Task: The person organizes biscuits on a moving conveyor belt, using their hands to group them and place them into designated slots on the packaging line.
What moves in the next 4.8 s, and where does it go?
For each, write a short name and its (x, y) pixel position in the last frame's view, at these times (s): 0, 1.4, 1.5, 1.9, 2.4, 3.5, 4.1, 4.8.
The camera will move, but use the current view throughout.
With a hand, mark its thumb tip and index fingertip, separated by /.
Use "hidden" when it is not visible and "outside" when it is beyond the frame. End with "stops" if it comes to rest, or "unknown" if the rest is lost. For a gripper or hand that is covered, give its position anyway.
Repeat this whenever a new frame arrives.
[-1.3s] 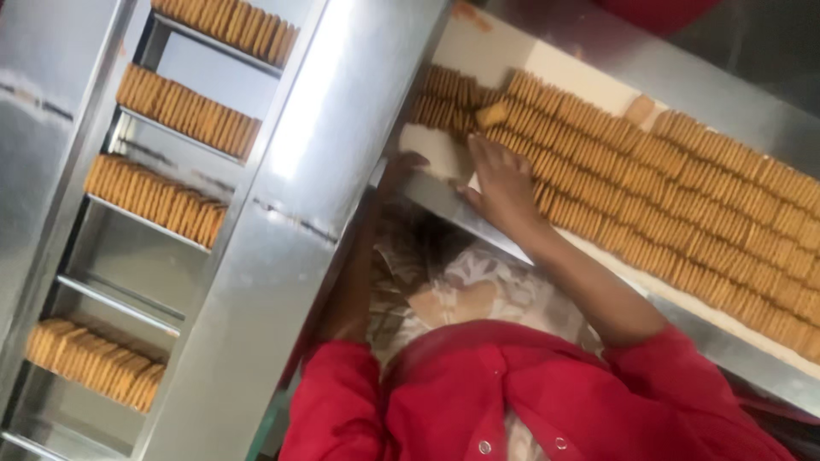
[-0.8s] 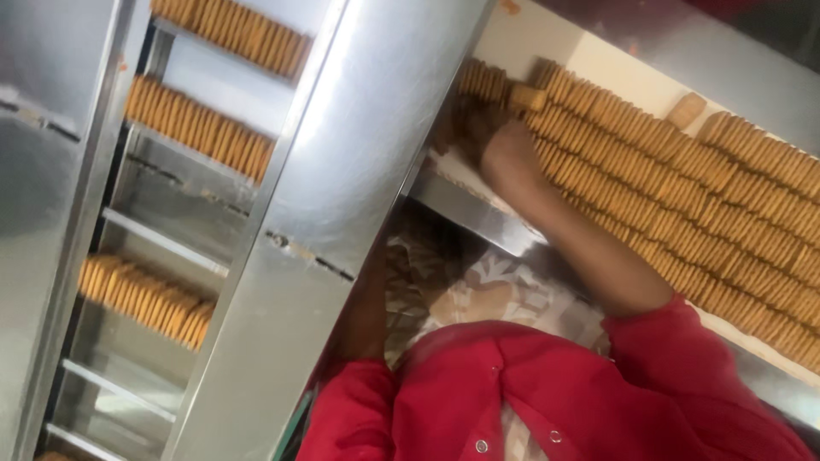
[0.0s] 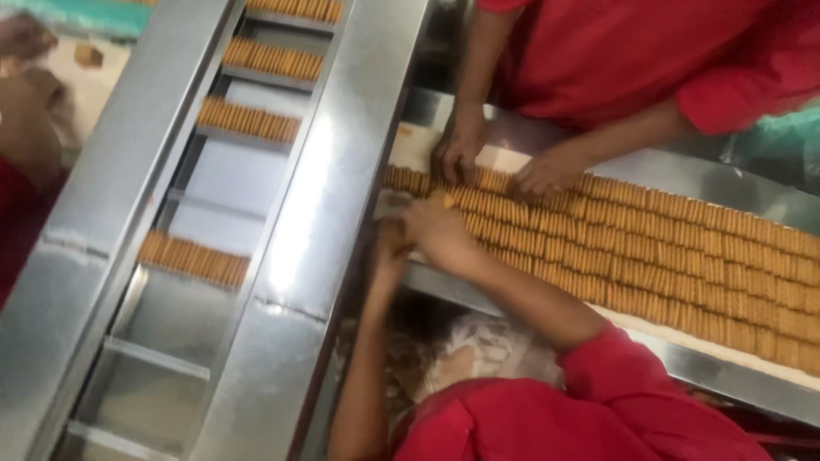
stack of golden biscuits: hidden (490, 215) (493, 231) (474, 236) (245, 233) (218, 221) hidden hidden
stack of golden biscuits: hidden hidden hidden hidden hidden (435, 218) (413, 207) (215, 232)
left hand: (400, 238)/(395, 217) (443, 216)/(446, 181) (456, 225)/(458, 198) (466, 233)/(466, 225) (210, 232)/(175, 218) (421, 231)/(411, 197) (448, 229)/(449, 202) (248, 187)/(245, 187)
right hand: (410, 228)/(405, 212) (514, 261)/(525, 223) (528, 266)/(531, 243) (495, 259)/(497, 231) (269, 271)/(257, 228) (468, 255)/(478, 213) (418, 224)/(422, 196) (261, 239)/(250, 210)

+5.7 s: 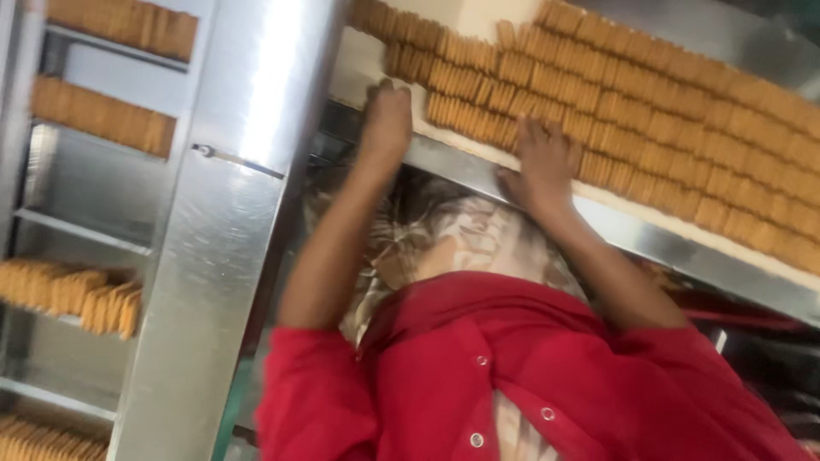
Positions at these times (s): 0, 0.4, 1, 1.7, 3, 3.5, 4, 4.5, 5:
stack of golden biscuits: (471, 122) (438, 141) (182, 130) (108, 164) hidden hidden hidden hidden hidden
stack of golden biscuits: hidden hidden hidden (406, 68) (143, 112) hidden hidden hidden hidden
stack of golden biscuits: hidden hidden hidden hidden hidden (469, 115) (497, 180) (486, 154) (166, 240)
left hand: (405, 109)/(412, 102) (413, 139)/(410, 115) (171, 110)/(145, 94) (389, 119)/(389, 95) (134, 123)/(109, 75) (384, 138)/(394, 81) (466, 180)/(468, 147) (467, 164)/(461, 139) (177, 221)/(143, 213)
right hand: (496, 169)/(519, 113) (477, 175)/(476, 139) (236, 154)/(205, 101) (424, 148)/(443, 86) (171, 142)/(149, 78) (466, 184)/(493, 121) (532, 213)/(532, 182) (507, 166)/(510, 125) (206, 272)/(180, 237)

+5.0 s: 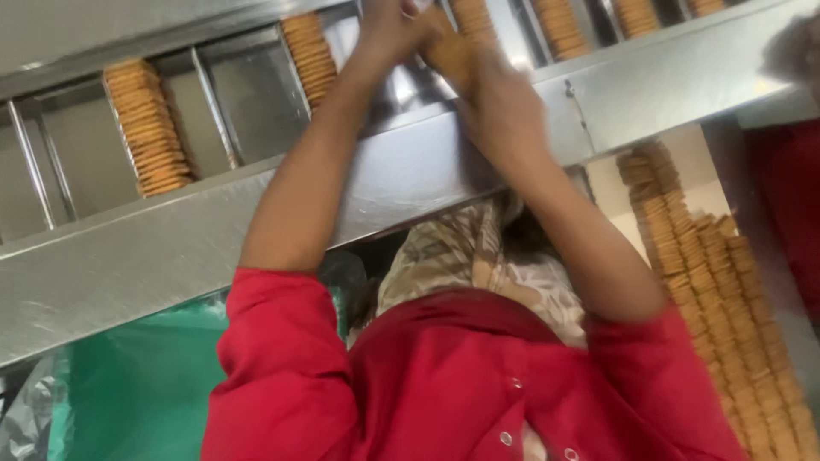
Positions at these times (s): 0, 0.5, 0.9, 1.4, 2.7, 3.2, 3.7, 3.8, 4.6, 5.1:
stack of golden biscuits: hidden hidden (639, 193) (612, 201) hidden hidden hidden hidden hidden hidden
stack of golden biscuits: hidden hidden hidden hidden (713, 336) (621, 308) (610, 198) (512, 98) (486, 5) hidden
right hand: (460, 103)/(483, 63) (504, 231)/(530, 177) (630, 241)/(680, 220) (624, 211)/(652, 184) (569, 370)/(594, 301) (607, 346)/(630, 330) (590, 233)/(633, 193) (514, 145)/(537, 111) (514, 222)/(563, 178) (606, 274)/(615, 256)

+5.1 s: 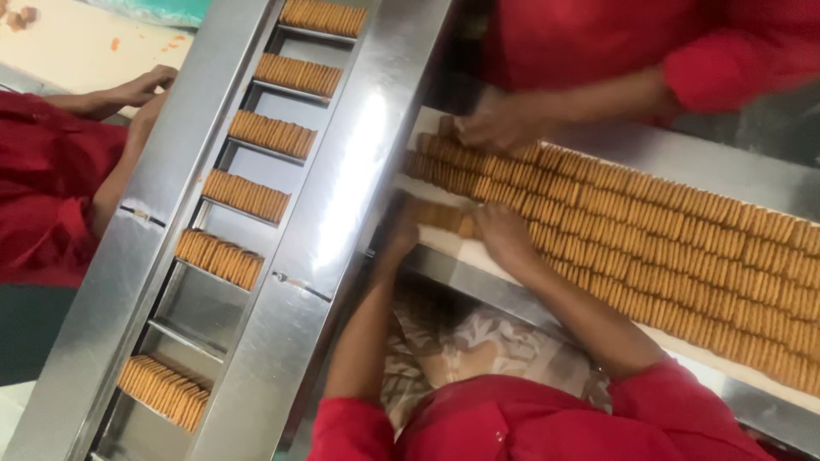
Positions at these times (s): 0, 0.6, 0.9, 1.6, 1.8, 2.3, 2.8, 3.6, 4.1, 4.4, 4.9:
stack of golden biscuits: (443, 218) (339, 262) (216, 315) (192, 299) hidden hidden hidden hidden hidden hidden hidden
stack of golden biscuits: hidden hidden hidden (551, 258) (541, 262) (527, 268) (417, 257) (111, 270) (208, 323) (208, 323) hidden
stack of golden biscuits: hidden hidden hidden hidden hidden hidden hidden (455, 204) (455, 204) (457, 217) (428, 227)
left hand: (413, 223)/(414, 200) (354, 246)/(338, 233) (224, 286)/(199, 278) (448, 276)/(442, 239) (483, 249)/(485, 240) (505, 242)/(510, 229) (424, 216)/(420, 203) (191, 255)/(189, 250) (389, 254)/(389, 236) (415, 216)/(413, 195) (411, 228)/(413, 222)
right hand: (484, 231)/(477, 212) (376, 275)/(339, 236) (250, 334)/(235, 296) (473, 317)/(481, 265) (577, 305)/(592, 263) (542, 290)/(550, 253) (455, 262)/(450, 227) (227, 245)/(232, 232) (411, 285)/(428, 236) (488, 247)/(506, 219) (447, 245)/(449, 215)

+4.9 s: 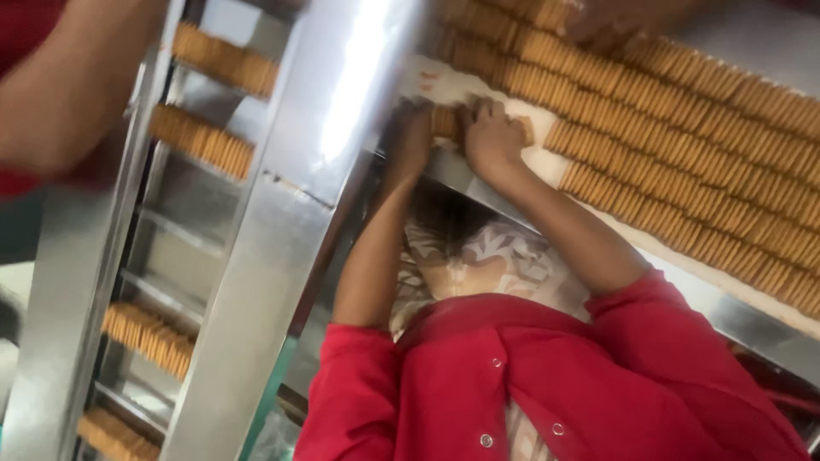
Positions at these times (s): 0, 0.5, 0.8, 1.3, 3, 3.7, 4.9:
stack of golden biscuits: (445, 122) (329, 99) (197, 134) hidden hidden hidden hidden
stack of golden biscuits: hidden hidden hidden hidden hidden (480, 114) (85, 339)
left hand: (425, 122)/(427, 114) (313, 116)/(284, 85) (164, 126)/(160, 117) (296, 115)/(292, 93) (171, 76)/(174, 76) (433, 119)/(439, 79) (99, 350)/(79, 312)
right hand: (465, 145)/(470, 108) (339, 138)/(314, 84) (206, 173)/(195, 124) (457, 236)/(461, 184) (322, 222)/(297, 158) (531, 151)/(526, 127) (126, 379)/(97, 333)

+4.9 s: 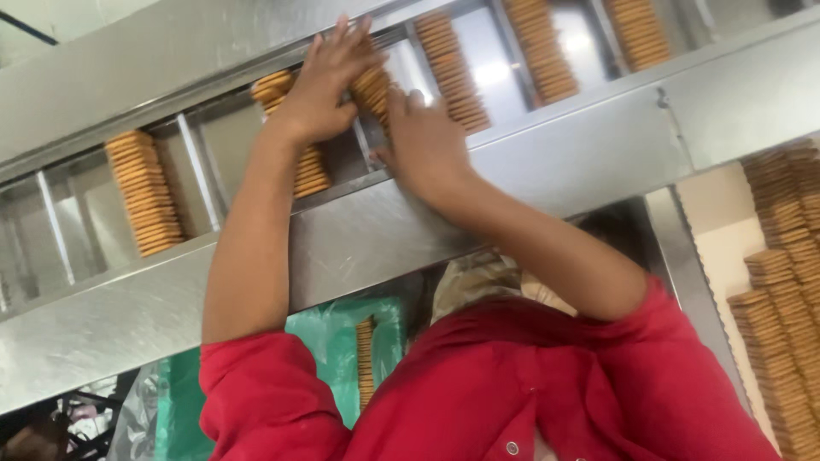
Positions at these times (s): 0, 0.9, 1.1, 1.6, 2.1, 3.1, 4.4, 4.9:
stack of golden biscuits: hidden (815, 346) outside (758, 332) (564, 75) hidden hidden hidden
stack of golden biscuits: hidden hidden hidden hidden hidden (780, 273) (465, 121) (465, 121)
left hand: (347, 106)/(382, 61) (699, 289)/(724, 281) (751, 304)/(778, 302) (739, 298)/(737, 298) (554, 42)/(542, 19) (756, 246)/(792, 239) (382, 93)/(379, 92) (522, 413)/(518, 396)
right hand: (382, 156)/(401, 97) (685, 329)/(737, 315) (787, 405)/outside (739, 353)/(780, 342) (568, 122)/(609, 74) (780, 320)/outside (461, 249)/(494, 186) (677, 443)/(689, 392)

